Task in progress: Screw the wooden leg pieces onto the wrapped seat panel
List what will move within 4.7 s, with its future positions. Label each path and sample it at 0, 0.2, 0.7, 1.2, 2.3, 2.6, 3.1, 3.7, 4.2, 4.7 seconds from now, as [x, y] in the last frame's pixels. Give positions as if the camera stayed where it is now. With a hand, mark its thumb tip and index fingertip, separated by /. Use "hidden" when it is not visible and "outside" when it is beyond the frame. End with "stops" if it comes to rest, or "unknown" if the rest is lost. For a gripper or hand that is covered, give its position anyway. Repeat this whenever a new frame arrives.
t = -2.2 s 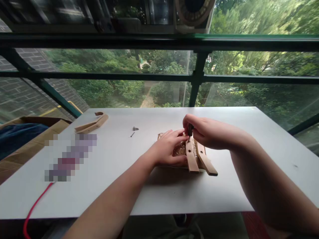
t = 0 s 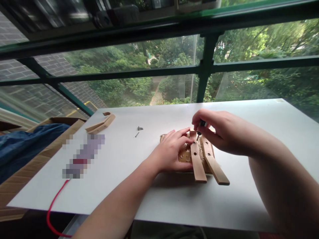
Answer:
black-handled screwdriver: [201, 127] [199, 129] [189, 136] [189, 135] [197, 135] [198, 130] stops
wrapped seat panel with wooden legs: [183, 153] [180, 158] stops
small metal screw: [137, 135] [137, 135] [137, 135] [135, 136] [144, 136] [148, 137] stops
left hand: [194, 166]/[195, 143] [194, 175]/[193, 145] [138, 140]/[134, 134] [136, 138]/[136, 137] [180, 131]/[183, 121] [192, 139]/[194, 137] [192, 136]/[190, 140] [191, 136]/[193, 136] stops
right hand: [202, 129]/[197, 127] [197, 135]/[195, 134] [190, 139]/[186, 140] [191, 136]/[188, 139] [203, 138]/[193, 137] [203, 133]/[196, 132] [200, 131]/[193, 129] [201, 132]/[195, 129] [194, 132]/[198, 132] [203, 134]/[192, 134]

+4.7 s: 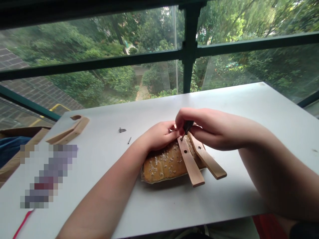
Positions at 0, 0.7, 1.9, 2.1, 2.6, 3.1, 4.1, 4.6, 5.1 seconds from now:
black-handled screwdriver: [187, 127] [187, 128] [187, 123] [188, 124] [191, 124] [191, 121] [188, 123] [188, 124] [185, 128]
right hand: [194, 131]/[181, 132] [191, 134]/[184, 134] [193, 131]/[183, 131] [192, 128]/[185, 128] [186, 133]/[193, 127] [185, 125]/[187, 121] [180, 125]/[185, 127] [182, 130]/[184, 132] [180, 133]/[175, 135]

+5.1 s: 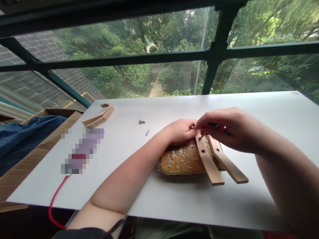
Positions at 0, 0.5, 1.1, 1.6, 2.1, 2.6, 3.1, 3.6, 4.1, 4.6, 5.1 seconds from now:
black-handled screwdriver: [211, 127] [215, 127] [218, 109] [233, 102] [248, 95] [231, 107] [214, 122] [213, 127] [211, 123] [211, 123] [214, 122]
left hand: [200, 131]/[202, 133] [200, 130]/[203, 132] [200, 128]/[201, 133] [200, 128]/[203, 132] [199, 129]/[206, 129] [200, 128]/[207, 129] [199, 129]/[198, 135] [200, 130]/[202, 133] [199, 129]/[199, 134] [199, 129]/[202, 132] [198, 129]/[201, 133]
right hand: [205, 130]/[200, 131] [221, 134]/[210, 130] [217, 115]/[212, 108] [230, 104]/[231, 97] [246, 95]/[250, 90] [227, 109]/[225, 106] [215, 130]/[208, 126] [223, 135]/[210, 133] [216, 129]/[207, 125] [205, 130]/[207, 125] [204, 128]/[212, 127]

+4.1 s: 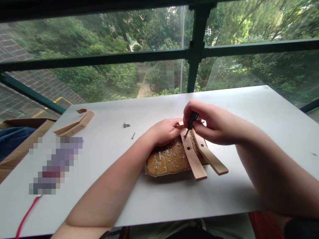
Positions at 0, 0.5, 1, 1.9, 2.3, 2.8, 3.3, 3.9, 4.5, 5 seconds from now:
black-handled screwdriver: [191, 121] [192, 121] [194, 120] [193, 120] [197, 115] [194, 117] [195, 115] [195, 116] [191, 119] [192, 121]
left hand: [183, 128]/[184, 133] [183, 128]/[186, 130] [182, 128]/[186, 131] [187, 133]/[185, 134] [185, 129]/[184, 133] stops
right hand: [196, 127]/[187, 123] [186, 129]/[188, 124] [185, 126]/[193, 125] [187, 124]/[191, 123] [191, 120]/[192, 120] [188, 121]/[191, 122] [189, 117]/[189, 114] [189, 121]/[192, 120] [184, 124]/[188, 123] [194, 126]/[182, 119]

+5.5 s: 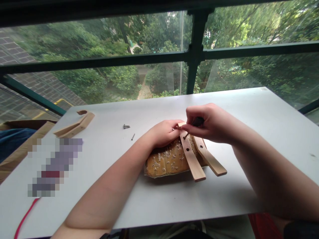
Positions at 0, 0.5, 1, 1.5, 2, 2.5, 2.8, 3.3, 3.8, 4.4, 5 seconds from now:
black-handled screwdriver: [195, 124] [192, 120] [191, 120] [190, 122] [188, 123] [193, 123] [191, 122] [190, 122] [189, 122] [191, 124] [190, 120]
right hand: [185, 128]/[195, 127] [182, 126]/[183, 122] [183, 124]/[187, 122] [194, 130]/[186, 124] [191, 132]/[181, 123] [187, 131]/[193, 126] [184, 128]/[190, 124] [184, 127]/[189, 124] [193, 125]/[190, 125] [187, 129]/[202, 130] [185, 118]/[195, 123]

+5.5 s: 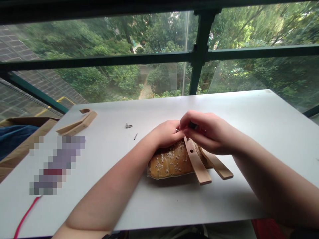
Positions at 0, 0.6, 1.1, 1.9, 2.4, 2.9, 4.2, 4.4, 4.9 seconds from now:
black-handled screwdriver: [192, 127] [193, 123] [197, 125] [194, 124] [194, 121] stops
right hand: [190, 134]/[184, 132] [197, 128]/[188, 122] [194, 133]/[198, 127] [188, 133]/[195, 128] [186, 130]/[193, 124] [186, 130]/[190, 127] [187, 125]/[183, 117] [188, 125]/[185, 118] [192, 124]/[190, 124]

